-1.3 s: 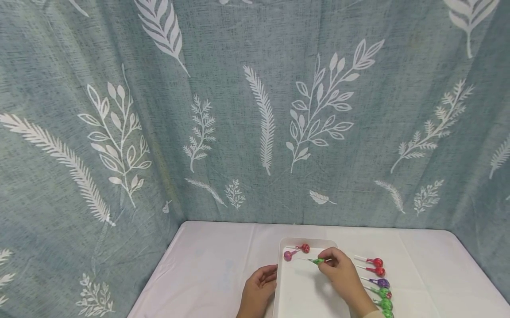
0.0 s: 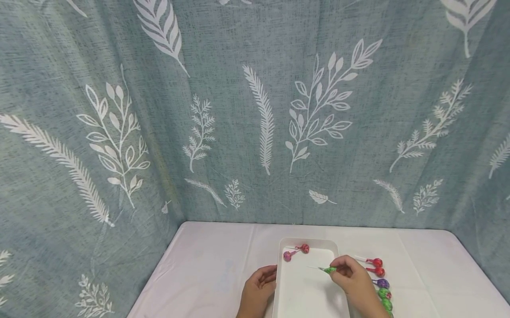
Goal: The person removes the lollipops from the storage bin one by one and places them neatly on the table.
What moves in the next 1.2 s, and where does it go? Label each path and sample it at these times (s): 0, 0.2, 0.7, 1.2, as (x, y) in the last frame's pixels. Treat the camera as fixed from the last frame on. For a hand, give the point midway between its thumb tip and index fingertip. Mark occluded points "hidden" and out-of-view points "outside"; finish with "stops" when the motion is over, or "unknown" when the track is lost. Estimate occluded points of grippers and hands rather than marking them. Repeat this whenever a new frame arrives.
green lollipop: (329, 270) (331, 273) (338, 277) (344, 285)
right hand: (318, 266) (321, 267) (326, 272) (334, 279)

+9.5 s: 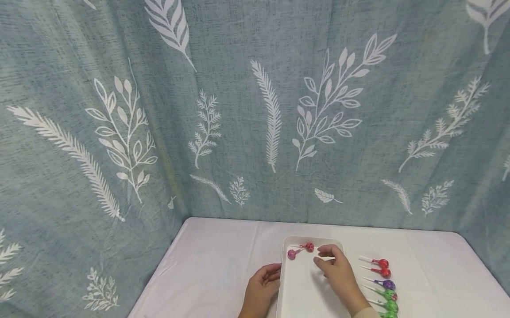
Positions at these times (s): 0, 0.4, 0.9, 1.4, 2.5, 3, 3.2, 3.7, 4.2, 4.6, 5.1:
red lollipop: (308, 246) (308, 246) (308, 246) (306, 249) (308, 256) (311, 253) (312, 252) (316, 252) (321, 255) (322, 254) (331, 256)
right hand: (305, 249) (298, 243) (297, 243) (294, 249) (295, 255) (297, 252) (298, 250) (301, 249) (306, 252) (308, 251) (317, 251)

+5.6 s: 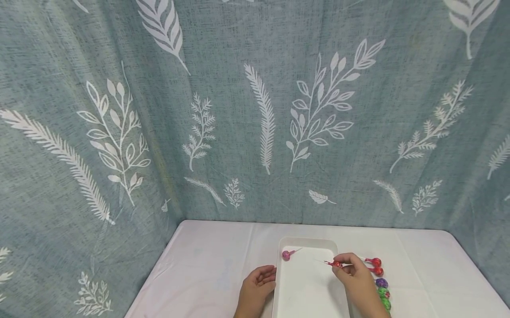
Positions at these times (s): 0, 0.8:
red lollipop: (335, 264) (349, 275)
right hand: (320, 259) (334, 269)

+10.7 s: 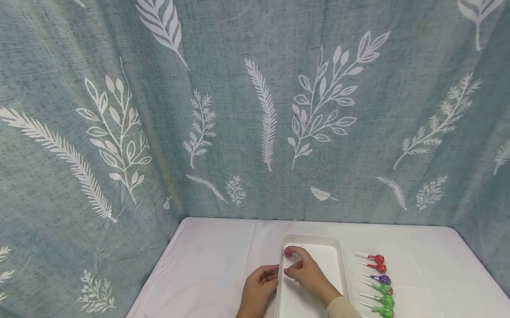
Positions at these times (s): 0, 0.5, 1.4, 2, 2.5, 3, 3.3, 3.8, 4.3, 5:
pink lollipop: (288, 252) (288, 268) (295, 266) (296, 253) (301, 252) (306, 255) (309, 257) (314, 260) (321, 264) (329, 275)
right hand: (275, 257) (274, 266) (281, 266) (281, 251) (288, 248) (293, 250) (295, 251) (300, 255) (308, 257) (316, 268)

